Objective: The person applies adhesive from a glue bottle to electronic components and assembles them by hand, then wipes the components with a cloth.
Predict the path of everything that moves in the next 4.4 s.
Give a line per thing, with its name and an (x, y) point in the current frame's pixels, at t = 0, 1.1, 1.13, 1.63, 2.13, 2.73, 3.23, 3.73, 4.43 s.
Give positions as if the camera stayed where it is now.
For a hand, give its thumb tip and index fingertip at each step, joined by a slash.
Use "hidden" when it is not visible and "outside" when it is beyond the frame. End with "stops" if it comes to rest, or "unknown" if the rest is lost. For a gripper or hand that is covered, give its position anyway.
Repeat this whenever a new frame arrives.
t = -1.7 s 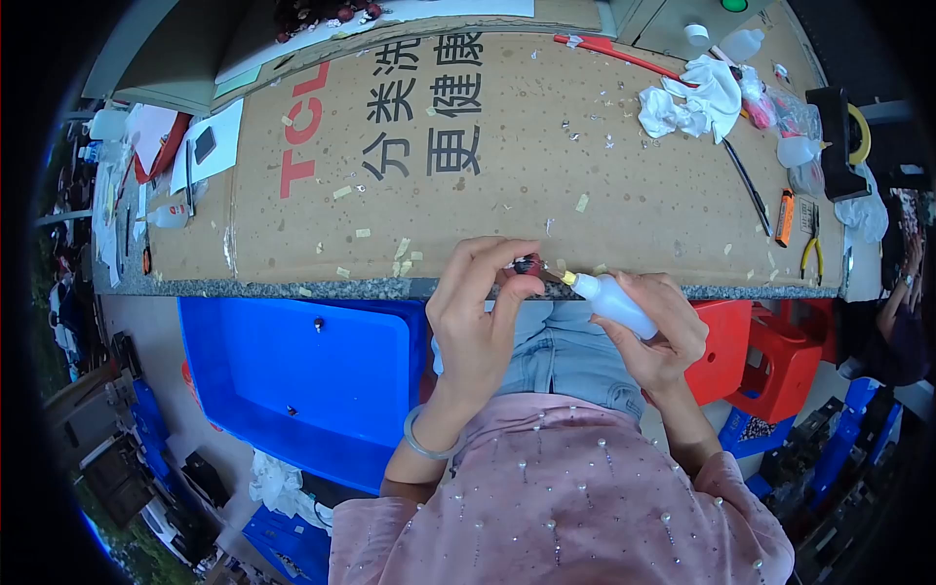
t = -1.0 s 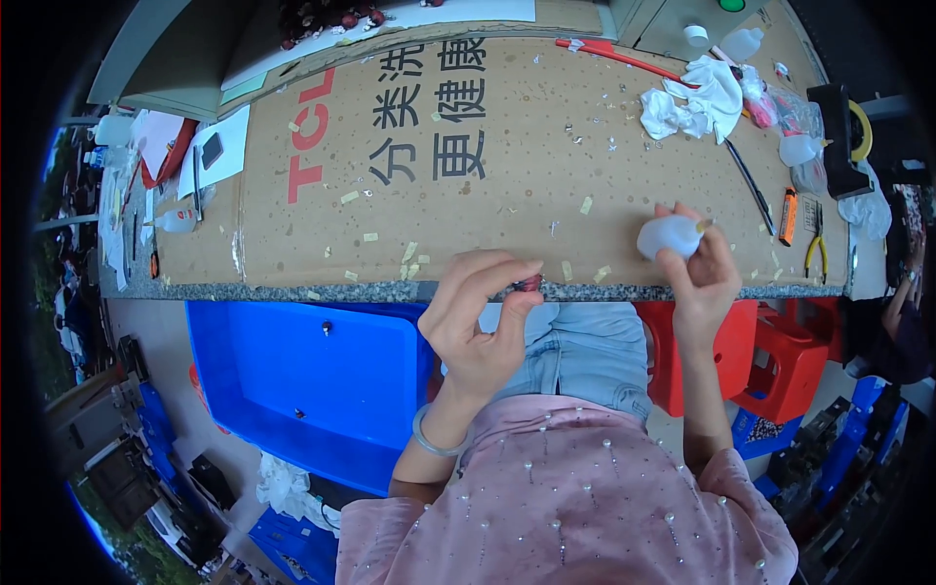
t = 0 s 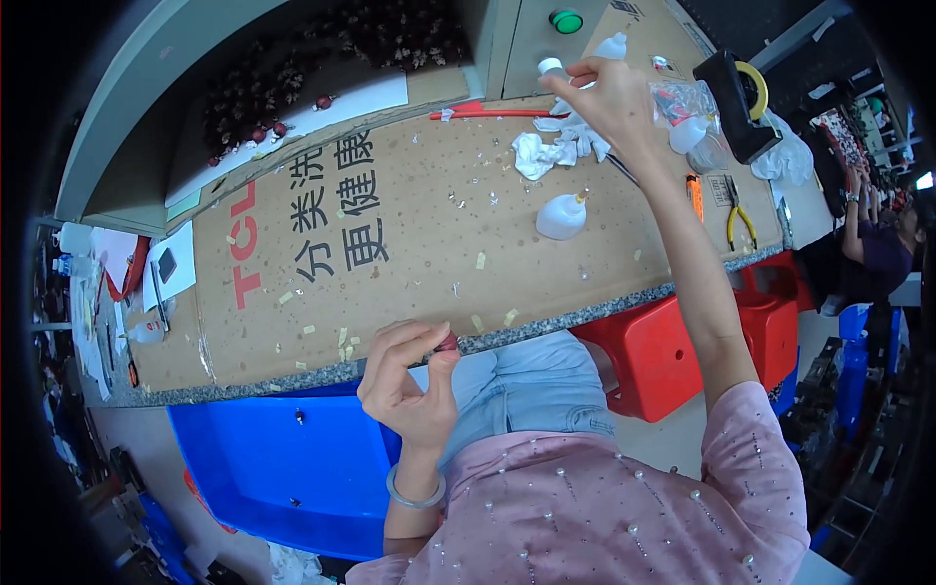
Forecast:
small dark red and metal component: (446, 342) (479, 349) (478, 351) (463, 357) (462, 355) (455, 363) (448, 360) (439, 358) (458, 360)
left hand: (457, 342)/(440, 332) (490, 363)/(479, 337) (487, 363)/(473, 333) (461, 366)/(452, 352) (453, 363)/(446, 351) (447, 370)/(441, 364) (439, 368)/(436, 360) (439, 367)/(428, 362) (447, 369)/(447, 366)
right hand: (552, 80)/(578, 72) (503, 329)/(490, 322) (499, 331)/(486, 327) (479, 352)/(471, 359) (476, 350)/(467, 355) (471, 361)/(461, 363) (465, 354)/(457, 363) (453, 355)/(453, 369) (474, 356)/(460, 358)

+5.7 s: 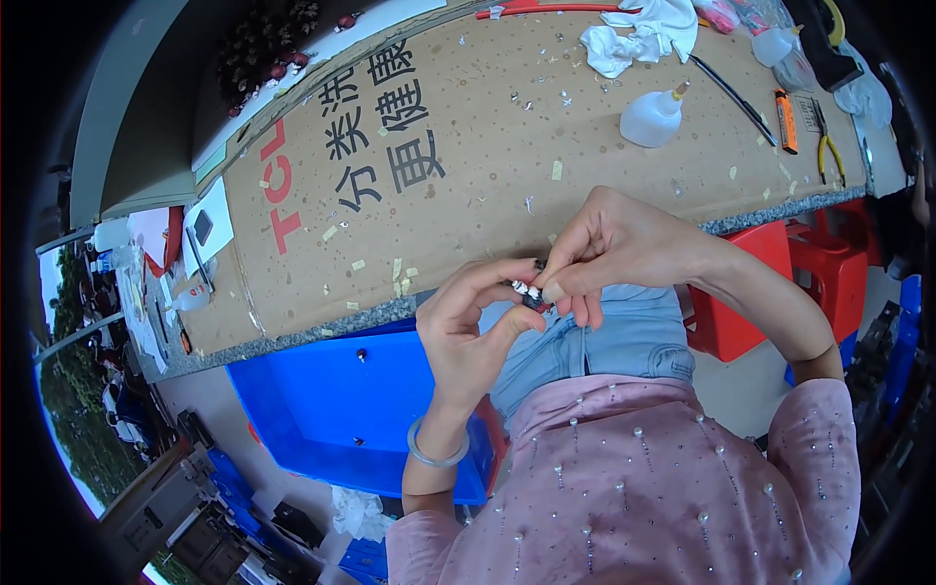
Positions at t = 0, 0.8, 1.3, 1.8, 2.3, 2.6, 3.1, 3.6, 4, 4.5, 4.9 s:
small dark red and metal component: (534, 297) (537, 297) (537, 306) (543, 319) (537, 314) (541, 308) (551, 314) (548, 316) (547, 324) (550, 328) (545, 322)
left hand: (546, 311)/(524, 274) (535, 302)/(527, 289) (538, 312)/(526, 298) (546, 322)/(535, 306) (551, 320)/(538, 293) (550, 312)/(539, 292) (557, 323)/(545, 303) (562, 327)/(534, 292) (566, 334)/(533, 299) (567, 339)/(539, 303) (563, 335)/(544, 293)
right hand: (555, 292)/(544, 300) (548, 286)/(552, 298) (549, 296)/(556, 307) (563, 314)/(574, 321) (558, 306)/(565, 312) (560, 296)/(571, 308) (564, 302)/(574, 314) (561, 312)/(576, 321) (569, 323)/(578, 333) (569, 325)/(581, 334) unknown

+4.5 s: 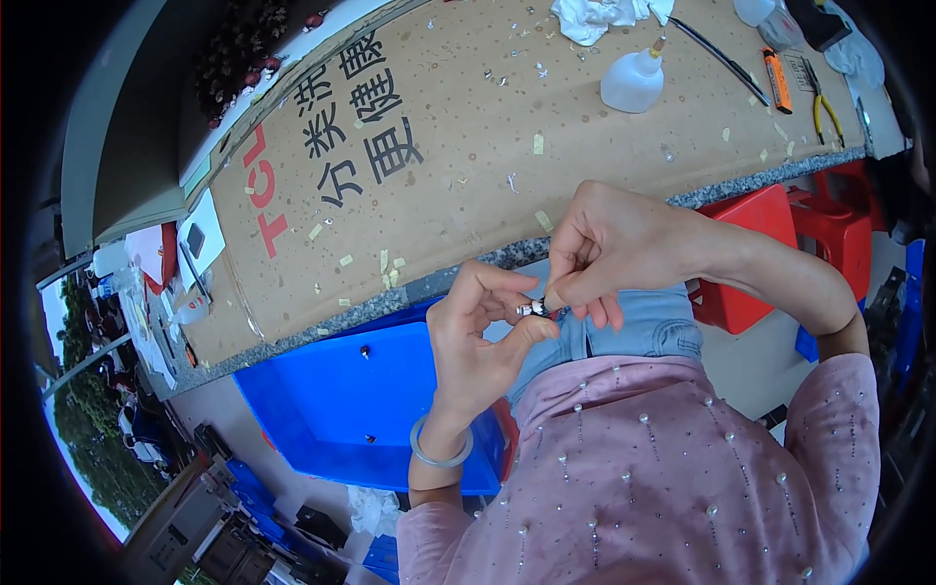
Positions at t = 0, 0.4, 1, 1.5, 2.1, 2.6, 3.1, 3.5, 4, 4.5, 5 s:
small dark red and metal component: (543, 309) (538, 303) (508, 280) (515, 288) (523, 290) (529, 291) (527, 287) (525, 284) (521, 286) (522, 290) (524, 296)
left hand: (562, 320)/(529, 284) (558, 315)/(534, 272) (506, 285)/(508, 268) (497, 288)/(521, 271) (515, 289)/(531, 271) (519, 289)/(532, 271) (532, 291)/(525, 269) (525, 284)/(519, 269) (514, 288)/(515, 277) (513, 291)/(517, 282) (516, 294)/(519, 284)

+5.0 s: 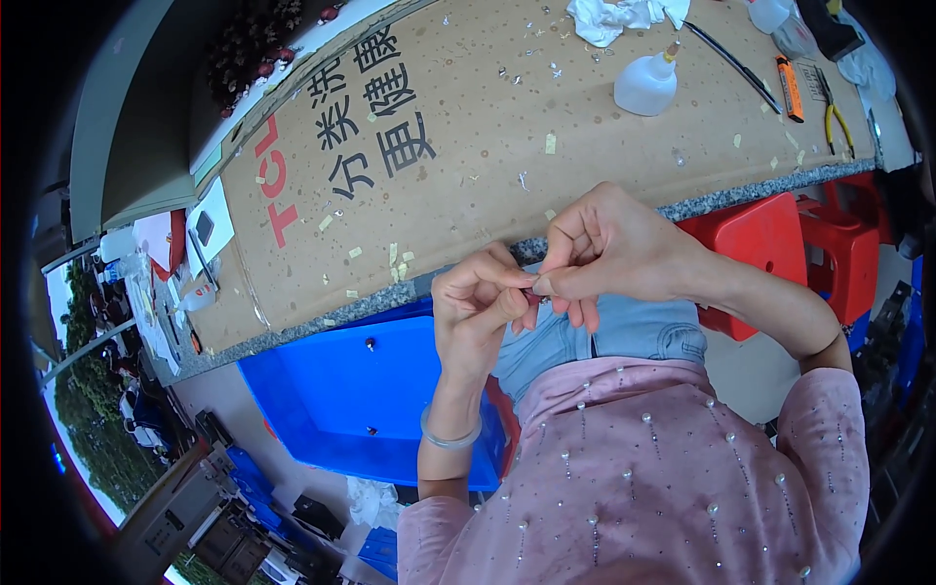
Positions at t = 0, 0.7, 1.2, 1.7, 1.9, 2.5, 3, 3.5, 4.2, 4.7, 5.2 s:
small dark red and metal component: (531, 294) (530, 283) (526, 289) (520, 285) (520, 285) (522, 274) (525, 276) (526, 275) (535, 277) (516, 265) (518, 256)
left hand: (524, 293)/(526, 283) (513, 272)/(523, 271) (525, 292)/(519, 279) (519, 286)/(514, 275) (520, 286)/(513, 273) (520, 281)/(508, 264) (528, 284)/(514, 267) (531, 282)/(516, 265) (538, 283)/(526, 268) (518, 271)/(499, 258) (509, 256)/(516, 239)
right hand: (543, 289)/(558, 293) (540, 271)/(551, 278) (544, 287)/(548, 287) (536, 281)/(540, 284) (538, 279)/(543, 283) (540, 264)/(541, 271) (538, 269)/(542, 276) (541, 264)/(545, 274) (547, 267)/(556, 275) (546, 262)/(532, 254) (548, 270)/(526, 242)

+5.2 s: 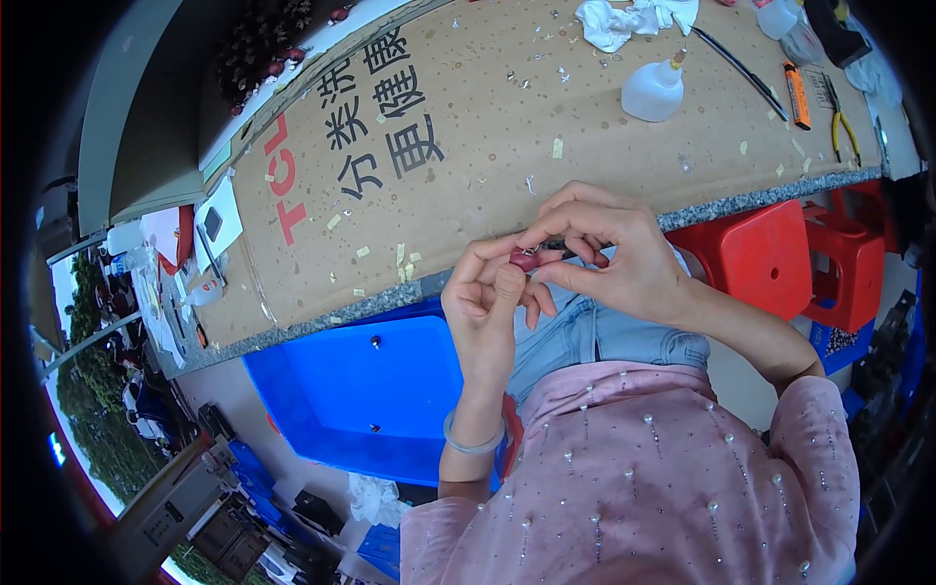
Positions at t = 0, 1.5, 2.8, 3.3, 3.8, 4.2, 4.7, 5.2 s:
white glue bottle with yellow nozzle: (652, 91) (652, 91) (629, 263) (618, 269) (612, 269) stops
small dark red and metal component: (524, 259) (508, 264) (506, 259) (508, 259) (506, 260) (507, 260) (503, 260) (499, 264)
left hand: (515, 259)/(522, 242) (482, 264)/(513, 251) (513, 261)/(505, 239) stops
right hand: (554, 274)/(532, 246) (552, 272)/(533, 235) (613, 294)/(631, 229) (610, 289)/(618, 233) stops

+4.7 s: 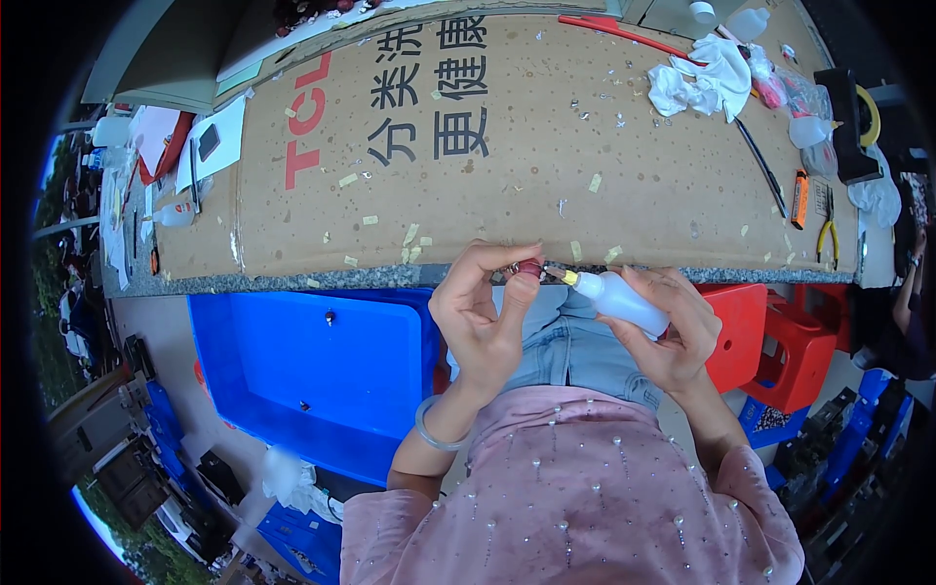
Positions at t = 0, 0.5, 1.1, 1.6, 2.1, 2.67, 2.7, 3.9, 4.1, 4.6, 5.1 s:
white glue bottle with yellow nozzle: (624, 303) (626, 303) (687, 202) (688, 154) stops
small dark red and metal component: (528, 269) (524, 272) (520, 275) (520, 274) (560, 280) (560, 285) (560, 285) (566, 302) (568, 303) (564, 304) (563, 296)
right hand: (608, 316)/(632, 272) (608, 316)/(633, 270) (667, 218)/(686, 174) (672, 169)/(700, 125) (722, 273)/(763, 245) (576, 304)/(582, 280) (577, 303)/(582, 280) (592, 305)/(584, 299) (594, 307)/(586, 302) (587, 313)/(587, 303) (587, 298)/(579, 288)

